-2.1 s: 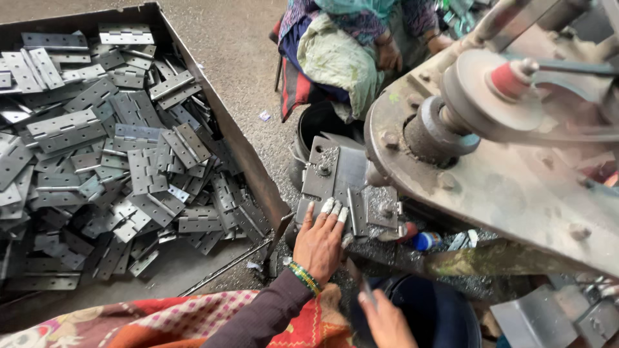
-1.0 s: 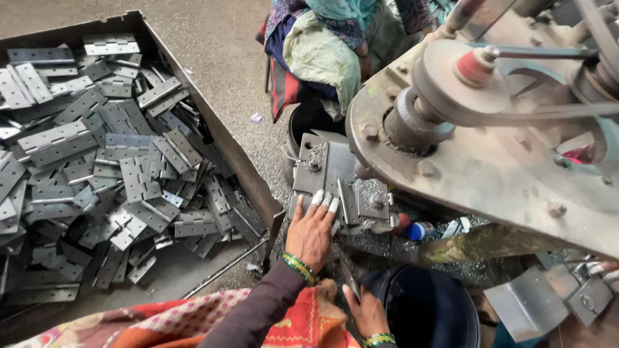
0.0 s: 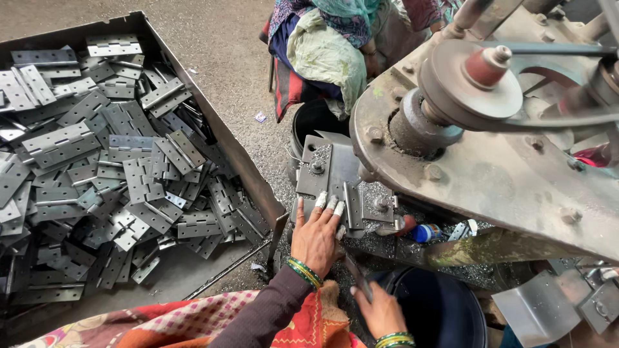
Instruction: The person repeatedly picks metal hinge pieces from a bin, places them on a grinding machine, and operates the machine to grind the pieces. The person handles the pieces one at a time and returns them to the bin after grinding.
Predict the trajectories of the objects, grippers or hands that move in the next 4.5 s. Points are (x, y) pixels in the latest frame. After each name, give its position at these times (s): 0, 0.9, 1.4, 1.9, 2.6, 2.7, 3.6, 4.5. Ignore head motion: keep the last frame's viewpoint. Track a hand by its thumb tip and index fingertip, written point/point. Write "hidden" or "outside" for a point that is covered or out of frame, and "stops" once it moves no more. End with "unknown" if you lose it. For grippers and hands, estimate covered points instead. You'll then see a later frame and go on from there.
steel butt hinge: (348, 206) (348, 204) (346, 202) (346, 191) (350, 193) (349, 193) (347, 182) (347, 179)
left hand: (337, 231)/(340, 203) (343, 228)/(341, 202) (330, 227)/(337, 199) (339, 213)/(340, 195) (340, 219)/(344, 201) (339, 215)/(345, 195) (338, 198)/(341, 187) (334, 197)/(338, 186)

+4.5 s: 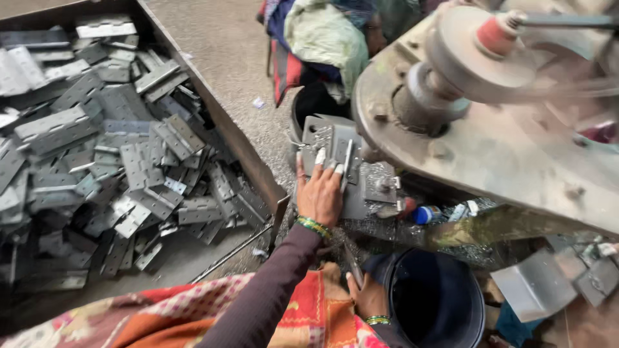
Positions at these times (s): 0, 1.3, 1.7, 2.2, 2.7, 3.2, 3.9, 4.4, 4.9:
steel butt hinge: (347, 162) (348, 151) (349, 214) (353, 186) (345, 186) (342, 174) (347, 173) (348, 170) (349, 160)
metal machine lever handle: (355, 269) (355, 265) (363, 259) (359, 257) (365, 255) (358, 261) (366, 259) (358, 262) (358, 265)
left hand: (335, 181)/(339, 170) (337, 164)/(344, 145) (340, 237)/(343, 209) (349, 205)/(344, 191) (350, 205)/(336, 177) (333, 202)/(328, 174) (338, 205)/(340, 184) (340, 198)/(341, 175) (334, 192)/(339, 172)
right hand: (356, 268)/(369, 276) (354, 268)/(367, 276) (358, 268)/(367, 264) (355, 266)/(366, 269) (353, 272)/(365, 273) stops

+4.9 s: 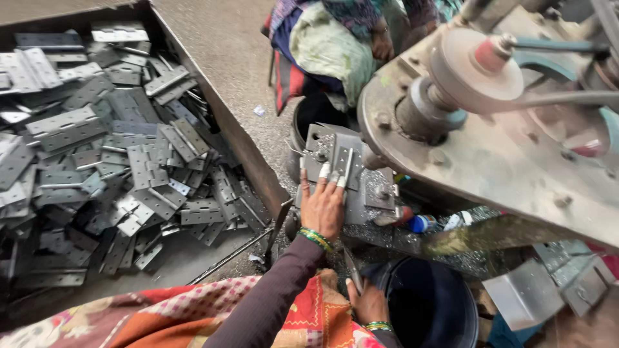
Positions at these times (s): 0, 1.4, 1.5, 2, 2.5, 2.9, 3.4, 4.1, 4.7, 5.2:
steel butt hinge: (251, 210) (251, 210) (251, 210) (251, 210) (251, 210) (253, 215) (226, 221) (341, 214) (350, 205) (356, 184)
metal machine lever handle: (354, 274) (353, 270) (359, 269) (367, 268) (363, 261) (362, 265) (358, 267) (358, 267) (365, 267) (364, 263)
left hand: (334, 199)/(339, 180) (338, 202)/(341, 186) (334, 200)/(340, 185) (319, 253)/(330, 231) (255, 208)/(254, 181) (250, 201)/(256, 189) (200, 227)/(206, 215) (331, 253)/(324, 238) (353, 232)/(340, 198) (347, 225)/(337, 194)

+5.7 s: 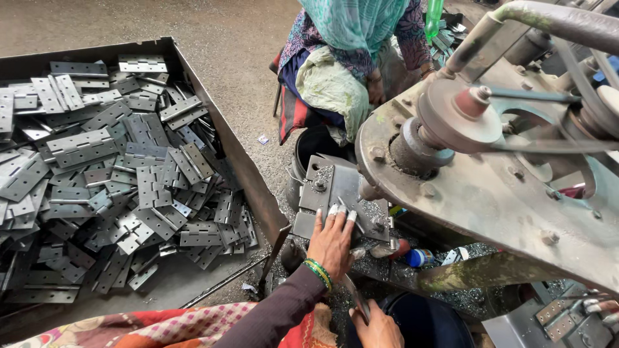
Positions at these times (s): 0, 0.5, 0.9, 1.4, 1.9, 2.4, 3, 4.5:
steel butt hinge: (356, 217) (351, 247) (345, 245) (332, 277) (338, 283) (354, 257) (345, 230) (346, 223)
left hand: (355, 255)/(349, 212) (352, 285)/(348, 241) (339, 268)/(359, 239) (320, 293)/(334, 268) (322, 297)/(334, 273) (345, 277)/(360, 254) (345, 250)/(335, 217) (343, 247)/(337, 218)
right hand: (353, 311)/(365, 307) (351, 312)/(364, 308) (351, 308)/(365, 300) (343, 305)/(351, 285) (340, 309)/(354, 296) (344, 302)/(375, 276) (350, 316)/(364, 318) (349, 313)/(362, 324)

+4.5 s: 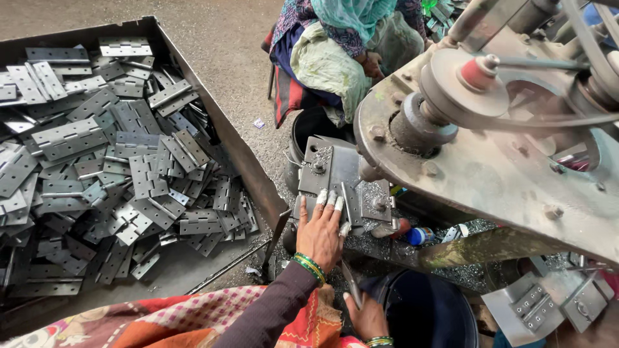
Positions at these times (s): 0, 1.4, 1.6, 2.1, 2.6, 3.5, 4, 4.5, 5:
steel butt hinge: (346, 205) (345, 204) (345, 204) (341, 201) (343, 192) (343, 194) (345, 189) (345, 180) (344, 178)
left hand: (343, 229)/(337, 200) (340, 236)/(337, 202) (344, 235)/(336, 198) (332, 231)/(332, 203) (334, 214)/(334, 189) (335, 217)/(336, 202) (338, 210)/(337, 193) (338, 202)/(337, 183) (334, 197)/(336, 192)

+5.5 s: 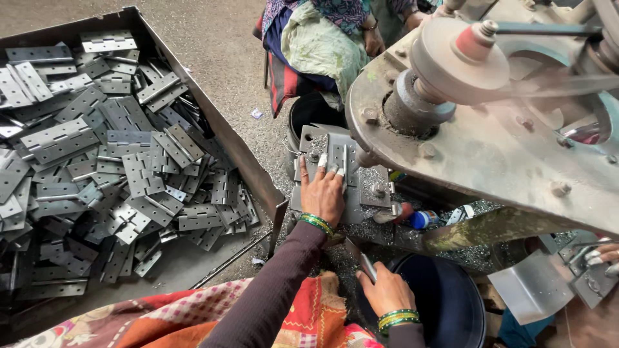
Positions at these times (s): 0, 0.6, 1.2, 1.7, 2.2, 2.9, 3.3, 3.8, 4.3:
steel butt hinge: (344, 166) (343, 161) (342, 159) (338, 215) (343, 193) (343, 188) (344, 179) (344, 173) (344, 168)
left hand: (333, 184)/(338, 181) (334, 179)/(338, 175) (343, 194)/(335, 162) (334, 222)/(339, 208) (354, 224)/(352, 210) (342, 213)/(335, 183) (344, 202)/(339, 177) (336, 191)/(339, 167) (338, 192)/(338, 170)

